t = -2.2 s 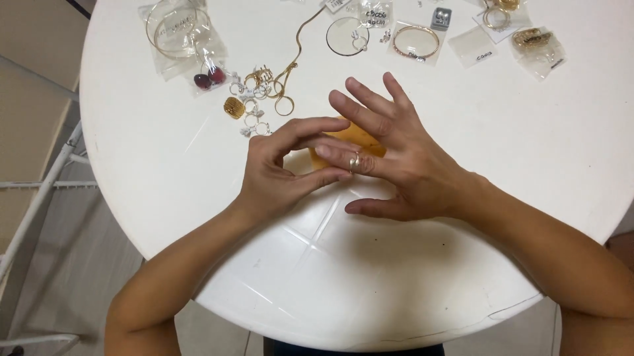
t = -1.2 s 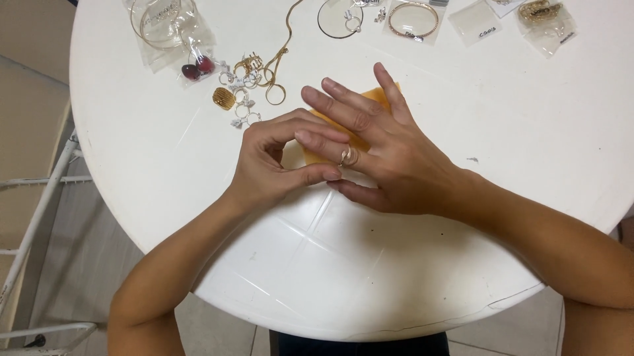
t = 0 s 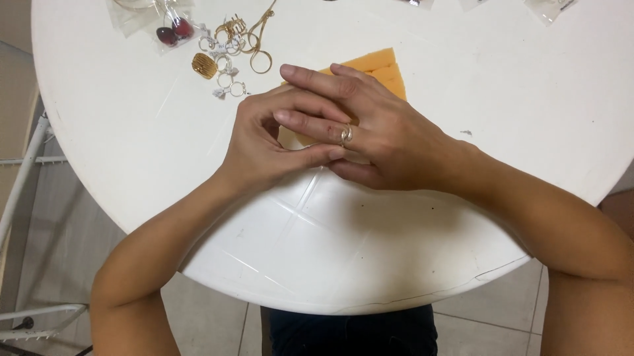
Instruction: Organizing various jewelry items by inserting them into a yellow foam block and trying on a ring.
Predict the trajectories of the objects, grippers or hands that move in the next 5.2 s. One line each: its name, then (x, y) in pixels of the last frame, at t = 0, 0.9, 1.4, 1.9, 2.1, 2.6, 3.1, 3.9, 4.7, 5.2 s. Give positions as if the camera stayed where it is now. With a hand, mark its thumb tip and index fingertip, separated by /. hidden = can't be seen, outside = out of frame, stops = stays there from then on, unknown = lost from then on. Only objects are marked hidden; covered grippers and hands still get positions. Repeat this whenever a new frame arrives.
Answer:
yellow foam block: (347, 91) (329, 98) (341, 100) (338, 75) (340, 77) (333, 78) stops
silver wrap ring: (346, 135) (364, 101) (363, 76) outside (465, 4) (394, 40) (347, 152) (329, 154) (338, 200) (340, 199)
left hand: (346, 149)/(340, 126) (335, 126)/(327, 84) (342, 140)/(320, 72) (331, 122)/(303, 54) (333, 123)/(306, 56) (348, 139)/(281, 17) (334, 170)/(329, 122) (331, 146)/(331, 141) (336, 198)/(350, 191) (334, 186)/(346, 185)
right hand: (315, 153)/(285, 123) (307, 146)/(314, 46) (334, 137)/(333, 67) outside (382, 52)/outside (323, 114)/outside (308, 159)/(278, 133) (323, 179)/(288, 124) (374, 254)/(368, 241) (378, 262)/(353, 238)

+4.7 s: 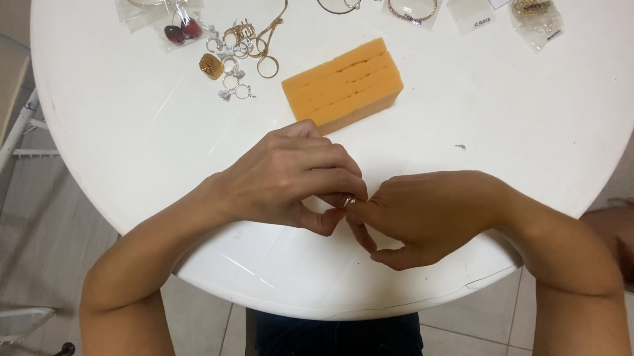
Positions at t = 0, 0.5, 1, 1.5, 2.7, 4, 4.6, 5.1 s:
silver wrap ring: (349, 202) (352, 200) (351, 189) (345, 173) (339, 147) hidden hidden hidden
thin ring with white stone: outside outside outside outside outside outside (353, 9) (341, 121)
left hand: (347, 200)/(362, 193) (347, 187)/(360, 186) (348, 178)/(357, 176) (353, 167)/(344, 155) (343, 139)/(338, 136) (355, 102)/(340, 74) (325, 87)/(314, 56) (354, 130)/(328, 106)
right hand: (378, 257)/(372, 244) (382, 264)/(357, 241) (379, 267)/(356, 224) (366, 251)/(343, 198) (351, 209)/(324, 163) outside (360, 17)/(363, 17) (348, 120)/(351, 127)

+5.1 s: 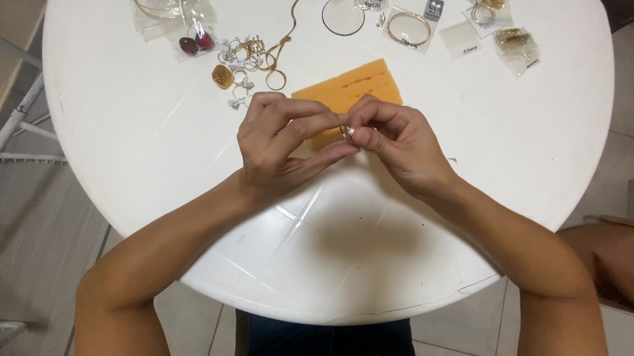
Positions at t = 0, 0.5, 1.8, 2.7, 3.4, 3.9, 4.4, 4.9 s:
thin ring with white stone: (348, 132) (357, 142) (395, 84) (429, 42) (423, 65) (445, 101) (366, 157) (342, 119)
left hand: (359, 139)/(338, 118) (358, 151)/(342, 92) (343, 141)/(333, 78) (336, 130)/(316, 31) (325, 103)/(299, 14) (328, 115)/(331, 78) (369, 167)/(367, 137) (349, 127)/(335, 100)
right hand: (354, 131)/(355, 138) (333, 186)/(325, 124) (363, 116)/(365, 46) (359, 76)/outside (372, 89)/outside (458, 150)/(421, 147) (339, 160)/(340, 152) (340, 144)/(331, 123)

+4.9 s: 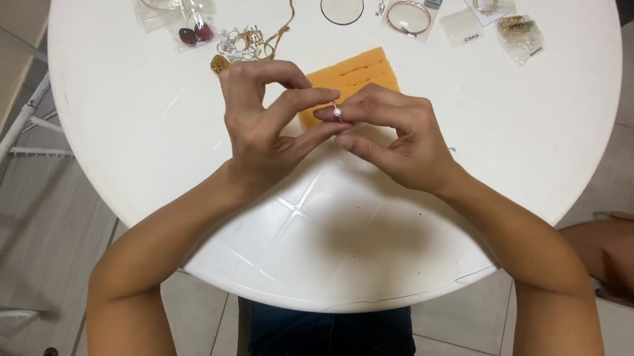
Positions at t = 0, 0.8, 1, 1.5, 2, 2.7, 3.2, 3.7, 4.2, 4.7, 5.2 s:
thin ring with white stone: (337, 112) (435, 33) (433, 38) (343, 110) hidden hidden hidden hidden hidden hidden hidden
ornate ring with dark stone: (380, 8) (380, 8) (380, 8) (380, 8) (380, 8) (380, 8) (380, 8) (380, 17) (334, 60) (329, 81) (323, 105)
left hand: (344, 119)/(330, 93) (349, 128)/(357, 107) (348, 122)/(356, 107) (346, 116)/(341, 102) (248, 16)/(218, 34) (236, 21)/(237, 21) (333, 111)/(327, 106) (317, 101)/(317, 102) (320, 90)/(311, 58) (333, 117)/(338, 100) (332, 115)/(328, 100)
right hand: (336, 137)/(327, 116) (449, 25)/(433, 31) (446, 28)/(428, 33) (353, 113)/(343, 110) (373, 77)/(381, 56) outside outside (382, 20)/(378, 4) (340, 65)/(340, 54) (345, 121)/(346, 106) (338, 116)/(338, 102)

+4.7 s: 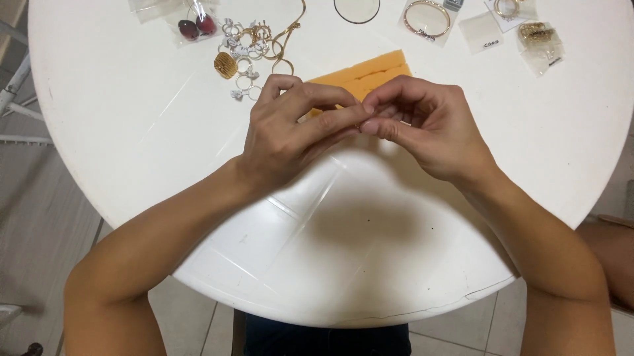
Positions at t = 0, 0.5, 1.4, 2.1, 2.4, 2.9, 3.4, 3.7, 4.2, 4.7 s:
yellow foam block: (361, 89) (361, 89) (361, 89) (361, 89) (361, 89) (361, 89) (361, 89) (361, 89) (365, 98) (361, 144)
ornate ring with dark stone: (361, 88) (356, 115) (354, 142) (356, 90) (354, 88) (352, 96) (344, 100) (346, 101) (329, 74) (331, 73)
left hand: (358, 124)/(364, 106) (356, 122)/(353, 106) (351, 137)/(347, 130) (333, 72)/(336, 79) (333, 73)/(333, 79) (338, 86)/(340, 84) (336, 90)/(338, 89) (336, 91)/(338, 90) (316, 63)/(317, 63) (314, 79)/(318, 74)
right hand: (365, 126)/(367, 110) (360, 122)/(359, 106) (366, 142)/(346, 138) (348, 148)/(377, 153) (376, 119)/(375, 150) (410, 80)/(377, 109) (405, 66)/(365, 62) (407, 65)/(366, 62) (374, 132)/(380, 46) (386, 149)/(368, 68)

